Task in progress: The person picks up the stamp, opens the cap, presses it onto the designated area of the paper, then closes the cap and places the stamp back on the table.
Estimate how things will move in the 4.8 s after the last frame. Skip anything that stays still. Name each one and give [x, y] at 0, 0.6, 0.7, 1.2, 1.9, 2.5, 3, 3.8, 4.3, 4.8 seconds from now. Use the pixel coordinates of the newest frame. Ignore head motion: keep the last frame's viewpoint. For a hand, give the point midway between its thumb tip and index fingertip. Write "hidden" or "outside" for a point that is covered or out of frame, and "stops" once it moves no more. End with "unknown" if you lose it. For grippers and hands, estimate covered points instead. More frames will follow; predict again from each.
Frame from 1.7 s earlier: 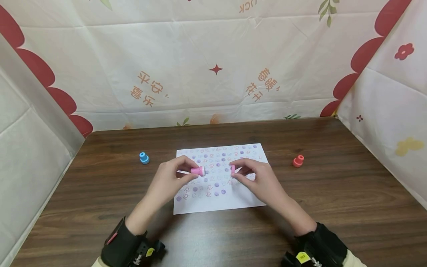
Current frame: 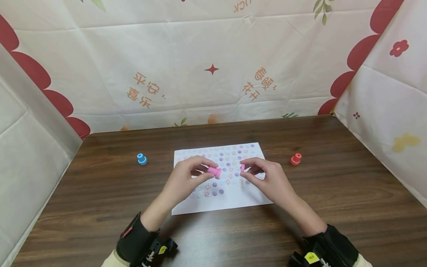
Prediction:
pink stamp: [214, 172] [226, 179] [226, 179] [227, 183] [228, 186] stops
pink stamp cap: [242, 169] [244, 169] [245, 169] [247, 168] [247, 168] [247, 169] [246, 168] [249, 162] stops
left hand: [223, 172] [232, 178] [233, 179] [235, 183] [236, 186] [236, 186] [237, 185] [236, 180] stops
right hand: [248, 170] [249, 170] [250, 170] [253, 170] [253, 170] [252, 169] [251, 170] [254, 164] stops

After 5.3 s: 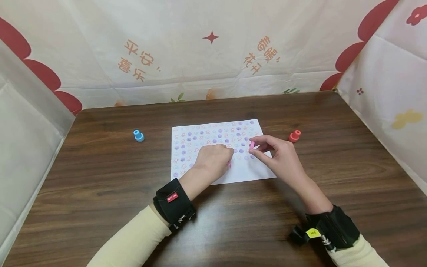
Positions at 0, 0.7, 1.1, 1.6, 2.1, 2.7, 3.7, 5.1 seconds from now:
pink stamp: [230, 164] [224, 157] [221, 155] [219, 155] [219, 156] [220, 157] [220, 159] [222, 162]
pink stamp cap: [252, 146] [252, 147] [246, 149] [235, 152] [229, 155] [229, 157] [227, 159] [229, 162]
left hand: [236, 159] [232, 159] [230, 156] [227, 155] [227, 157] [227, 158] [228, 160] [229, 163]
right hand: [258, 147] [257, 148] [252, 150] [241, 154] [234, 157] [233, 159] [233, 161] [229, 164]

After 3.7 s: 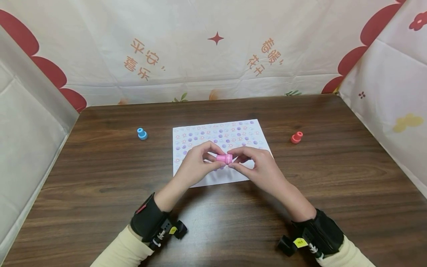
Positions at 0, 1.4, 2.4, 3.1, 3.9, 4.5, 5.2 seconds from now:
pink stamp: [223, 159] [225, 161] [228, 159] [240, 154] [265, 145] [283, 150] [290, 152]
pink stamp cap: [230, 159] [232, 162] [235, 160] [247, 155] [264, 149] [282, 153] [288, 157]
left hand: [231, 159] [232, 162] [231, 159] [218, 150] [179, 132] [154, 133] [139, 133]
right hand: [235, 161] [232, 163] [234, 161] [244, 156] [271, 147] [289, 152] [296, 155]

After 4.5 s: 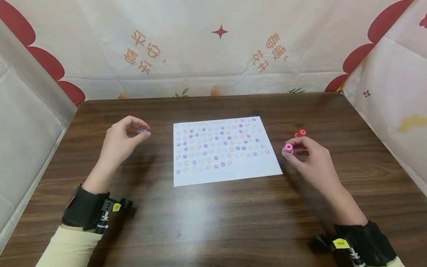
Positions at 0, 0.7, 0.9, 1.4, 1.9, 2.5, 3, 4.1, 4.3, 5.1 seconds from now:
pink stamp cap: [286, 152] [291, 155] stops
blue stamp: [143, 130] [143, 130] [143, 130] [143, 130] [142, 127] [140, 134] [139, 133] [184, 138] [191, 144] [214, 167]
blue stamp cap: [143, 132] [143, 132] [143, 132] [143, 132] [144, 131] [142, 137] [144, 134] [190, 138] [198, 144] [221, 166]
left hand: [155, 129] [139, 129] [138, 128] [143, 126] [151, 127] [146, 131] [142, 131] [184, 140] [191, 146] [215, 169]
right hand: [292, 151] [299, 154] [300, 154] [300, 155] [299, 156] [301, 152] [302, 149] [260, 148] [252, 151] [225, 167]

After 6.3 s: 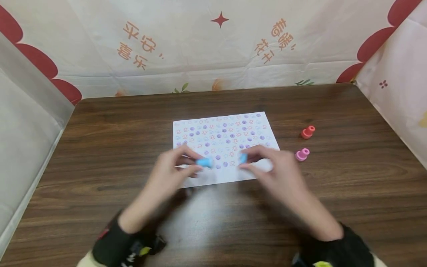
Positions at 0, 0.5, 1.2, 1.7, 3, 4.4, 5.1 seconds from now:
blue stamp: hidden [189, 157] [216, 150] [233, 149] [244, 152] [242, 160] [243, 160]
blue stamp cap: hidden [260, 160] [265, 160] [266, 161] stops

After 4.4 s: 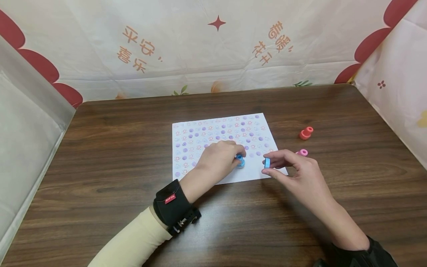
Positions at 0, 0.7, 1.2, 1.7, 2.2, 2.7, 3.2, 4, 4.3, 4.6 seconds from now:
blue stamp cap: [267, 163] [267, 162] [265, 162] [265, 163] [266, 164] [265, 165] [266, 164] [252, 161] [249, 163] [248, 166]
left hand: [250, 158] [251, 161] [251, 161] [251, 161] [251, 161] [251, 161] [250, 161] [245, 161] [245, 162] [245, 166]
right hand: [272, 165] [272, 165] [270, 164] [270, 165] [270, 167] [270, 167] [270, 166] [257, 163] [254, 165] [252, 169]

